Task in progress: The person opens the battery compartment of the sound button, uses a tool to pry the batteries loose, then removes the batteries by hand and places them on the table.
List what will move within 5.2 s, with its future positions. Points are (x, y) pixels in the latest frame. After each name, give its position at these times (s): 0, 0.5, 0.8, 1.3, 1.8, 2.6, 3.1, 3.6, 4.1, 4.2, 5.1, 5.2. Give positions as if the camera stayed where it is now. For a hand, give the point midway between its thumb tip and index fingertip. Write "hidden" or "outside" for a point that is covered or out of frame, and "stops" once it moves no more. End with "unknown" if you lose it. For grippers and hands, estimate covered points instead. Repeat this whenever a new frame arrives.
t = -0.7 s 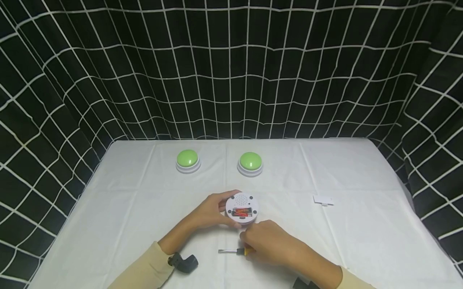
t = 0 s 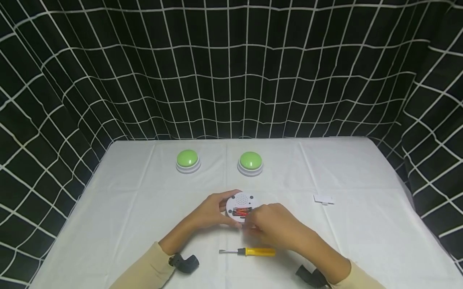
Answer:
red battery: (243, 210) (243, 210) (243, 209) (245, 209) (251, 203) (271, 189) (280, 186) (288, 187) (294, 190) stops
right hand: (257, 223) (258, 200) (257, 204) (258, 204) (264, 199) (282, 186) (291, 183) (298, 183) (304, 184) stops

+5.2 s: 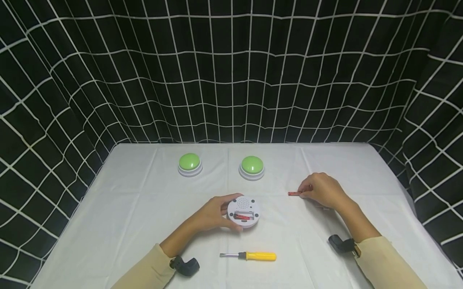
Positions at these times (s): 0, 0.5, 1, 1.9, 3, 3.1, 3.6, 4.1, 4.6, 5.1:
red battery: (242, 217) (242, 217) (242, 217) (242, 217) (241, 217) (241, 217) (241, 217) (244, 209) (259, 203) (281, 202)
right hand: (304, 189) (301, 186) (283, 188) (257, 207) (252, 212) (252, 212) (253, 211) (256, 204) (270, 200) (291, 198)

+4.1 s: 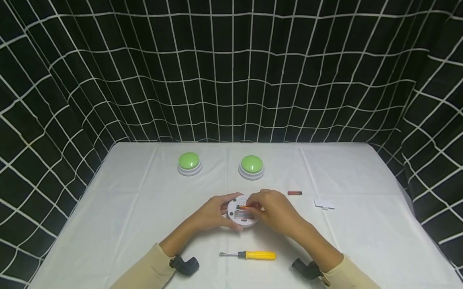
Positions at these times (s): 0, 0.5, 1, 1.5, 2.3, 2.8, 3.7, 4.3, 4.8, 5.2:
pink sound button with white base: (242, 212) (244, 212) (243, 212) (244, 211) (243, 211) (244, 211) (243, 211) (244, 211) (249, 206) (264, 194)
red battery: (244, 208) (259, 202) (281, 201) (293, 202) (296, 202) stops
left hand: (251, 204) (252, 204) (252, 204) (251, 205) (251, 204) (252, 204) (251, 204) (251, 205) (256, 200) (269, 190)
right hand: (256, 204) (270, 199) (291, 198) (302, 198) (302, 197) (303, 197) (278, 199) (259, 205) (265, 202) (279, 192)

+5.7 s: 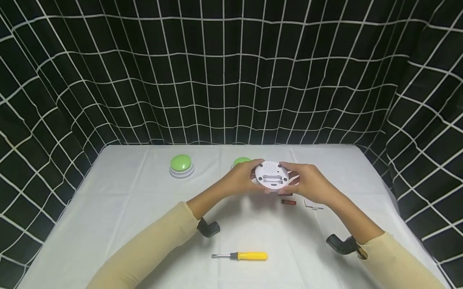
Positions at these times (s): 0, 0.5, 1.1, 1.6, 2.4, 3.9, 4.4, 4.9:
pink sound button with white base: (272, 176) (280, 165) (286, 166) (287, 168) (282, 166) stops
left hand: (274, 173) (283, 166) (287, 168) (286, 171) (277, 159) (252, 167) (251, 164) (248, 164)
right hand: (286, 175) (293, 165) (297, 166) (297, 168) (291, 162) (254, 168) stops

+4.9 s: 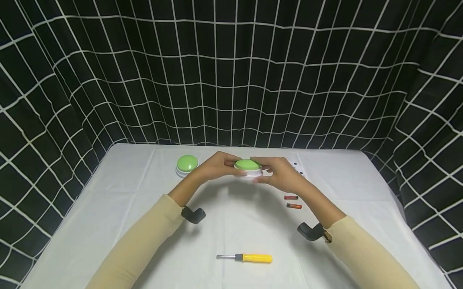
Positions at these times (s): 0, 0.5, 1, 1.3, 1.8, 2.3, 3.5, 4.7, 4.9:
green sound button with white base: (247, 169) (250, 172) (247, 180) (248, 184) (249, 191) (249, 204) (244, 218) stops
white battery cover: hidden hidden (245, 188) (244, 189) (245, 196) (247, 211) (244, 225) (240, 224) (240, 224)
left hand: (255, 166) (254, 170) (250, 177) (250, 177) (249, 182) (251, 197) (250, 212) stops
right hand: (260, 167) (262, 169) (258, 171) (259, 173) (260, 184) (261, 197) (256, 205) (256, 219) (257, 218)

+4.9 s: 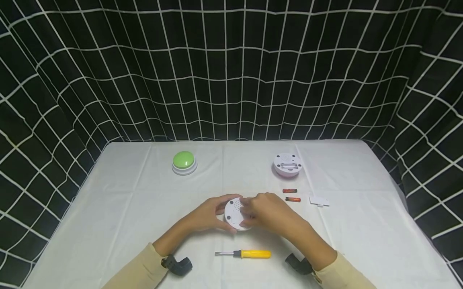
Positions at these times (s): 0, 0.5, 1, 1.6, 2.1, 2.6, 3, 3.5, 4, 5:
white battery cover: (238, 220) (238, 219) (238, 217) (237, 217) (237, 217) (236, 214) (236, 211) (236, 211) (267, 210) (316, 211)
right hand: (254, 214) (255, 215) (257, 216) (256, 214) (254, 215) (253, 209) (254, 207) (259, 209) (280, 207) (325, 204)

